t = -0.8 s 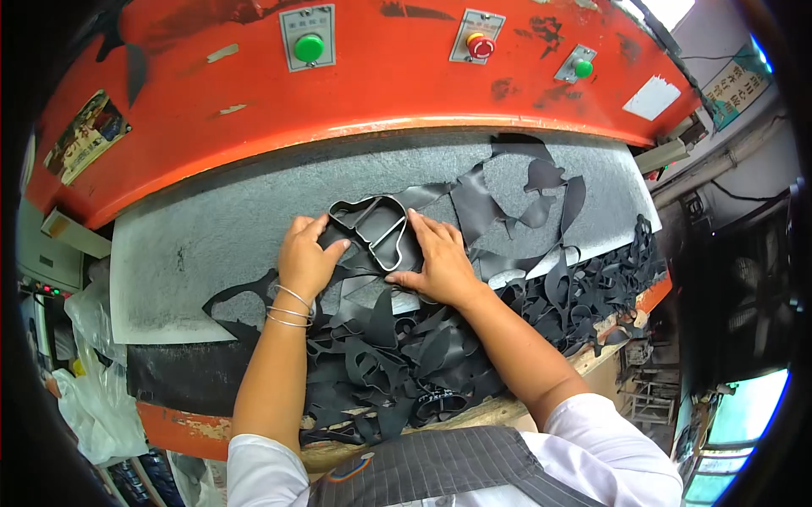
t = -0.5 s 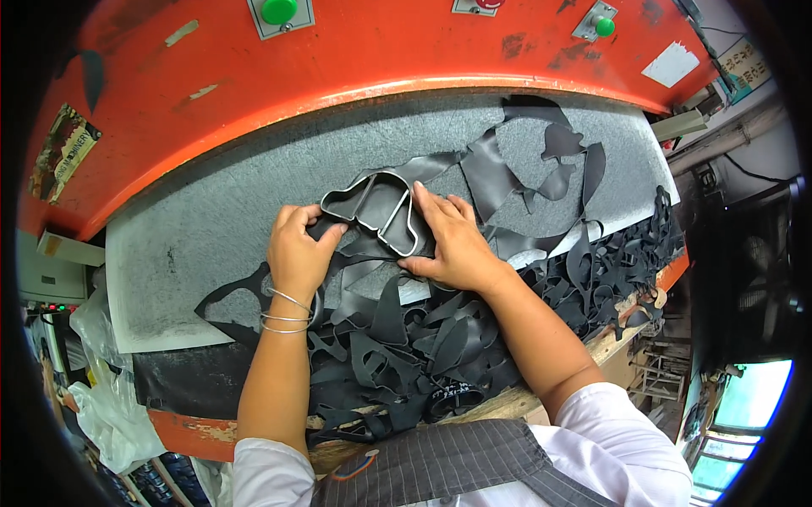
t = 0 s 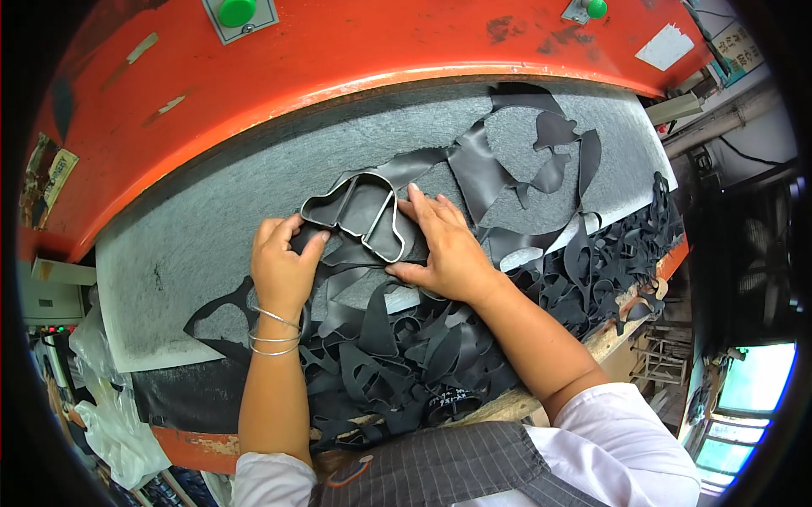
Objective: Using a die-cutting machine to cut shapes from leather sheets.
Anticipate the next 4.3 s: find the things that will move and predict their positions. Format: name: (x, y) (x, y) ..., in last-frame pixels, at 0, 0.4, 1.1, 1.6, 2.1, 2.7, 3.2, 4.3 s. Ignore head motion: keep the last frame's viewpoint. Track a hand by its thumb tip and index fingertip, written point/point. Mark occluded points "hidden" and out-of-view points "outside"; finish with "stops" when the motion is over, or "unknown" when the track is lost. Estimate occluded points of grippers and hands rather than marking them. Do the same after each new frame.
large metal cutting die: (359, 218) (359, 212) (384, 248) (384, 248) (384, 248) (333, 197) (577, 329) (575, 317)
small oval cutting die: (452, 403) (452, 403) (452, 403) (452, 403) (452, 403) (452, 403) (452, 403) (440, 219)
black leather sheet with cutouts: (472, 175) (474, 172) outside outside outside (542, 179) (474, 204) (496, 271)
sliding press table with grey cutting board: (387, 266) (387, 266) (387, 266) (387, 266) (410, 278) (457, 230) stops
left hand: (321, 237)/(301, 219) (317, 233)/(301, 218) (240, 233)/(233, 239) (405, 491)/(387, 486) (418, 488)/(407, 485) (305, 278)/(282, 264) (258, 347)/(243, 324) (456, 276)/(439, 264)
right hand: (398, 271)/(414, 183) (400, 270)/(418, 181) (694, 101)/(690, 91) (561, 386)/(566, 366) (516, 449)/(512, 432) (344, 236)/(344, 163) (594, 357)/(583, 316) (470, 231)/(442, 210)

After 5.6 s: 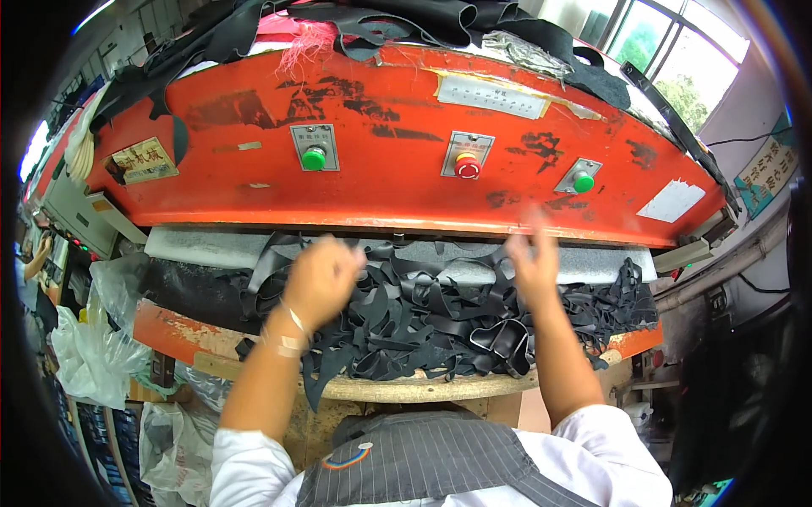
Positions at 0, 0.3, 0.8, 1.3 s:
small oval cutting die: (400, 238) (400, 238) (400, 238) (460, 198)
black leather sheet with cutouts: (419, 257) (419, 257) (419, 257) (427, 202)
sliding press table with grey cutting board: (400, 273) (400, 274) (423, 258) (423, 258)
left hand: (362, 258)/(344, 270) (395, 397)/(386, 391) (391, 335)/(384, 338) (400, 251)/(401, 234)
right hand: (506, 242)/(526, 213) (429, 412)/(425, 386) (427, 323)/(423, 309) (467, 198)/(471, 182)

